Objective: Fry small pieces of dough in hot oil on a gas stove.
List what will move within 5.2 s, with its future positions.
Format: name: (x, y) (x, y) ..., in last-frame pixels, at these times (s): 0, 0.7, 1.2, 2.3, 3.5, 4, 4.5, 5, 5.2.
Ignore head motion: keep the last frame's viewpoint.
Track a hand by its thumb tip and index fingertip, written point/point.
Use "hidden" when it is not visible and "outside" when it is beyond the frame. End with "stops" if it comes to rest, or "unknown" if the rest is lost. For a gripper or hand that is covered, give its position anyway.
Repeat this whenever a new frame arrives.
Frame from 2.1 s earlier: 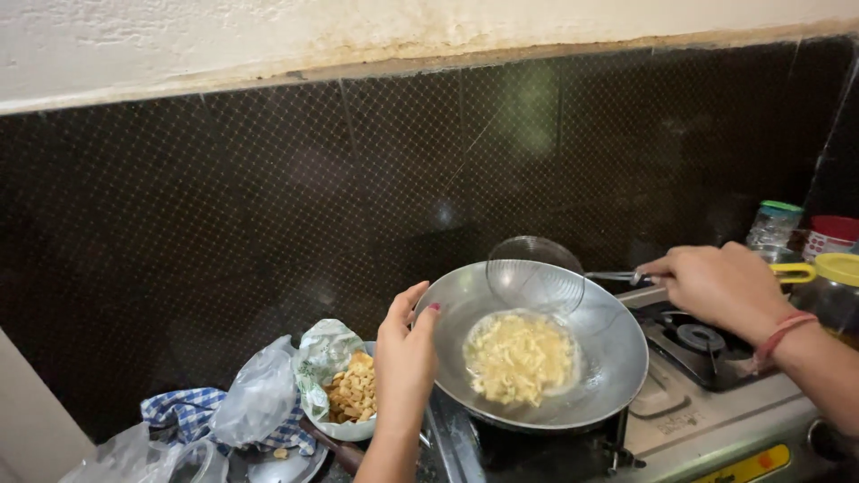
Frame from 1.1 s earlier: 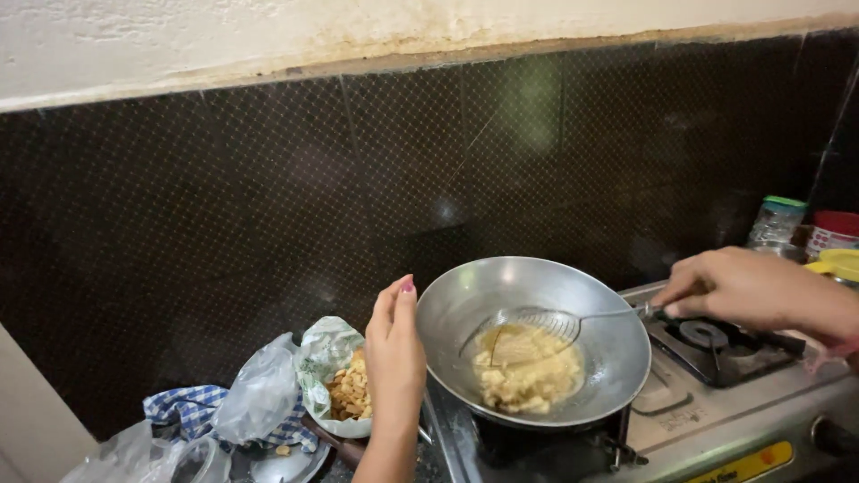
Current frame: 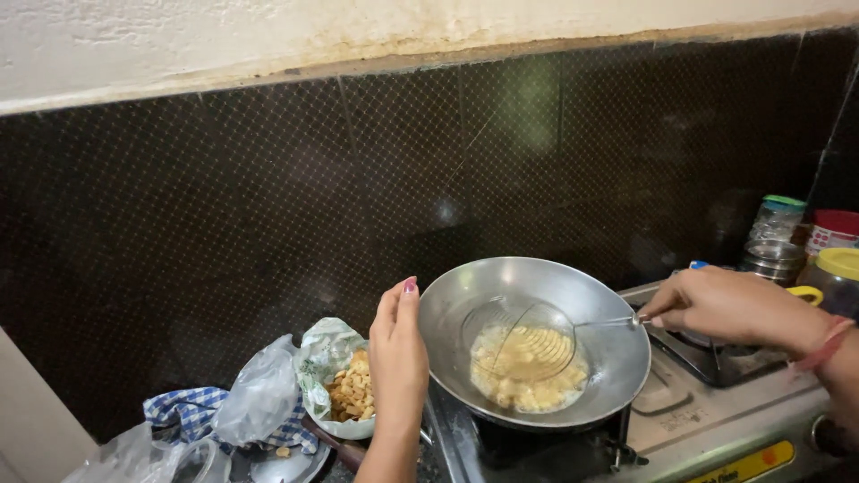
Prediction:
wire skimmer with yellow handle: (585, 325) (594, 319) (579, 314) (563, 332) (585, 311) (588, 301) (619, 327) (632, 314) (592, 309)
right hand: (655, 325)/(646, 317) (674, 317)/(664, 312) (640, 318)/(615, 310) (622, 339)/(613, 329) (648, 320)/(638, 315) (647, 313)/(632, 306) (713, 311)/(700, 302) (715, 305)/(700, 296) (664, 306)/(649, 302)

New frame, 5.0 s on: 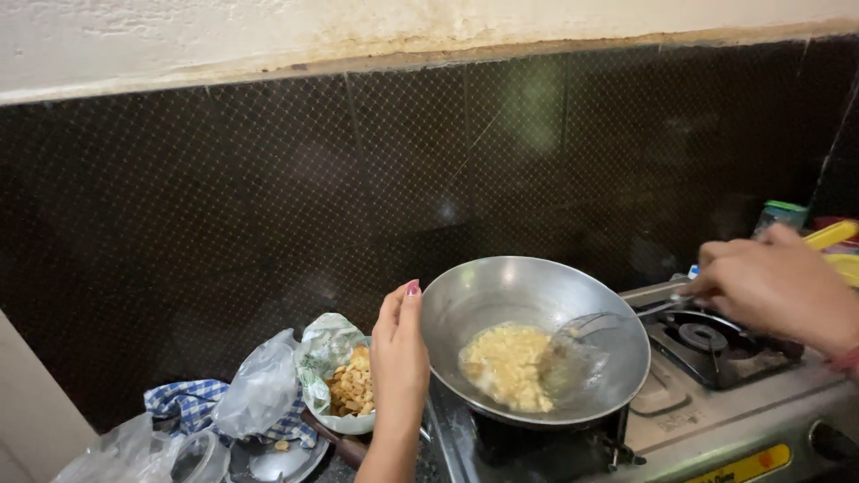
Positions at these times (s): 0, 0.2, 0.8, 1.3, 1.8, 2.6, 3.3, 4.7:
wire skimmer with yellow handle: (631, 317) (591, 311) (652, 292) (606, 310) (591, 297) (599, 280) (577, 290) outside
left hand: (407, 291)/(414, 288) (409, 292)/(413, 287) (403, 294)/(408, 290) (401, 293)/(407, 289) (404, 294)/(409, 288) (403, 294)/(408, 288) (400, 301)/(403, 295) outside
right hand: (713, 309)/(698, 299) (663, 308)/(648, 305) (746, 269)/(714, 270) (684, 289)/(651, 285) (674, 284)/(657, 277) (682, 267)/(649, 266) (640, 303)/(644, 299) outside

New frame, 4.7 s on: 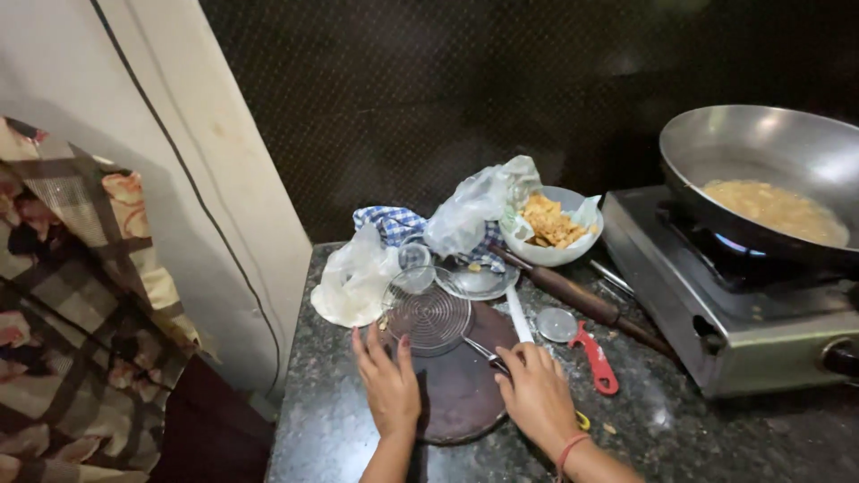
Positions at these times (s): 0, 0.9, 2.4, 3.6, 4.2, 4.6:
wire skimmer with yellow handle: (472, 343) (482, 368) stops
left hand: (403, 340)/(371, 325) (473, 388)/(455, 402) (472, 389)/(456, 396) stops
right hand: (497, 380)/(496, 352) (474, 430)/(473, 401) stops

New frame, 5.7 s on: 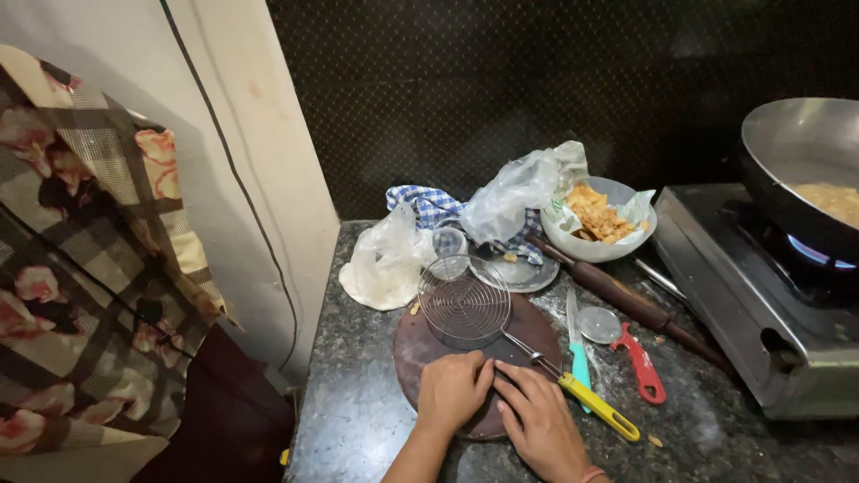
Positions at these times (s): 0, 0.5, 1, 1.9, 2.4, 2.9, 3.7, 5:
wire skimmer with yellow handle: (513, 339) (513, 339) (513, 339) (513, 339) (513, 339) (513, 339) outside outside
left hand: (492, 362)/(477, 371) (426, 332)/(416, 332) (409, 314)/(401, 315) (842, 91)/(848, 67) outside/(852, 84) (837, 83)/(843, 86) outside (799, 48)/(762, 79)

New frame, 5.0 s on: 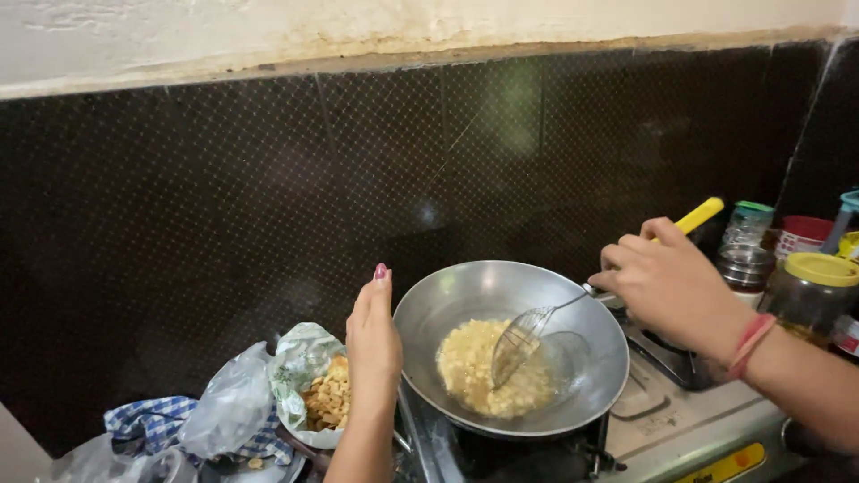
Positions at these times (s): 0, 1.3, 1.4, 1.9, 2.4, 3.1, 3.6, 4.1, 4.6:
wire skimmer with yellow handle: (564, 305) (614, 286) (621, 289) (565, 273) (535, 292) (620, 287) (552, 284) (537, 303) (619, 274)
left hand: (378, 274)/(391, 283) (385, 295)/(399, 300) stops
right hand: (624, 300)/(594, 283) (714, 255)/(661, 254) (714, 257)/(667, 257) (636, 272)/(602, 263) (594, 293)/(567, 284) (703, 253)/(658, 257) (618, 275)/(584, 271) (604, 293)/(568, 290) (706, 238)/(660, 247)

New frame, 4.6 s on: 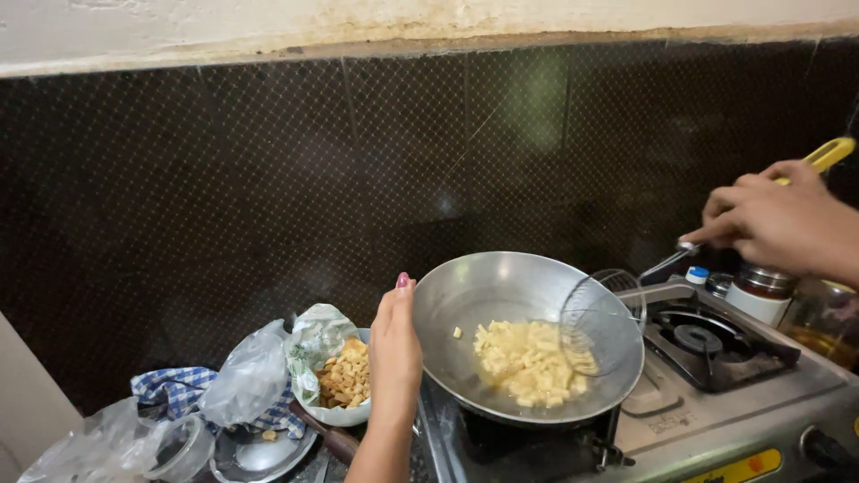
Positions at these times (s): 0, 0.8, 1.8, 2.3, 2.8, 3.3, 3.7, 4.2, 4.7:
wire skimmer with yellow handle: (644, 275) (572, 262) (658, 279) (583, 265) (568, 291) (583, 272) (567, 310) (560, 296) (569, 271)
left hand: (399, 282)/(413, 289) (398, 281)/(414, 290) (404, 280)/(421, 291) (399, 281)/(417, 292) (396, 282)/(410, 291) (392, 282)/(406, 289) (383, 288)/(401, 281) (374, 284)/(400, 283) (369, 285)/(395, 286)
right hand: (742, 243)/(690, 250) (639, 261)/(618, 260) (747, 244)/(708, 251) (657, 264)/(633, 262) (632, 287)/(606, 280) (658, 278)/(632, 270) (646, 304)/(616, 300) (637, 298)/(609, 293) (630, 281)/(612, 271)

